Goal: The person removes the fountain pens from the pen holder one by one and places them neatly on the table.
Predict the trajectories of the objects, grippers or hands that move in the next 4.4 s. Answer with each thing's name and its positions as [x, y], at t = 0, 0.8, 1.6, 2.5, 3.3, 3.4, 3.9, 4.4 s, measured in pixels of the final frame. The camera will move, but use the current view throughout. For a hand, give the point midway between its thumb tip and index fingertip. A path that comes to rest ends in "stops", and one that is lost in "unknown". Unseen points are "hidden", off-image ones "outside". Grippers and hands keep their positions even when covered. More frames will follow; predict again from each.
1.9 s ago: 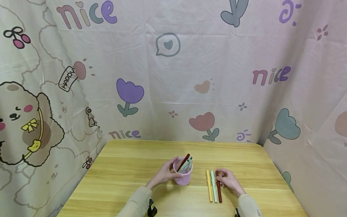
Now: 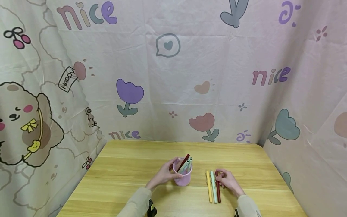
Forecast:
right hand: [214, 176] [215, 175] [207, 166] [190, 164] [187, 163] stops

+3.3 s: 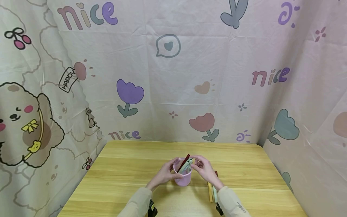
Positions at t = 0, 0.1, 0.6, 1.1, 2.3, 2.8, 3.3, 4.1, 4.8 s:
pale green fountain pen: [188, 168] [188, 168] [188, 168] [188, 167] [190, 165] [192, 162] [195, 160] [199, 157] [213, 157]
right hand: [188, 163] [187, 163] [187, 164] [186, 165] [190, 163] [192, 161] [195, 160] [201, 156] [212, 156]

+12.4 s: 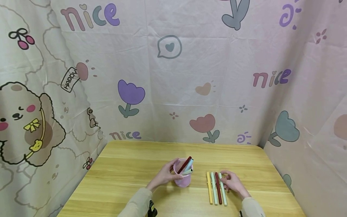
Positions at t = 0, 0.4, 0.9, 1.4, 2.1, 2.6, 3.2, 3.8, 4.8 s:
pale green fountain pen: [187, 172] [187, 172] [187, 172] [187, 172] [187, 172] [187, 172] [187, 172] [188, 172] [193, 165]
right hand: [218, 179] [218, 179] [218, 177] [212, 174] [199, 173] [189, 174] [185, 175] [186, 174] [198, 163]

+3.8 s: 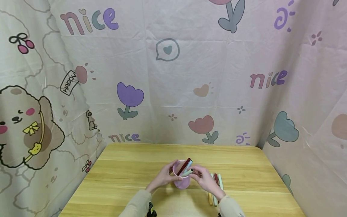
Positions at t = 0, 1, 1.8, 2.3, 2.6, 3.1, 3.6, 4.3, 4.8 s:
pale green fountain pen: [187, 173] [192, 166] [204, 159] [210, 160] [217, 164] [223, 171] [227, 176] [228, 182] [228, 185]
right hand: [185, 175] [197, 164] [210, 158] [216, 156] [219, 155] [221, 162] [222, 166] [223, 172] [223, 175]

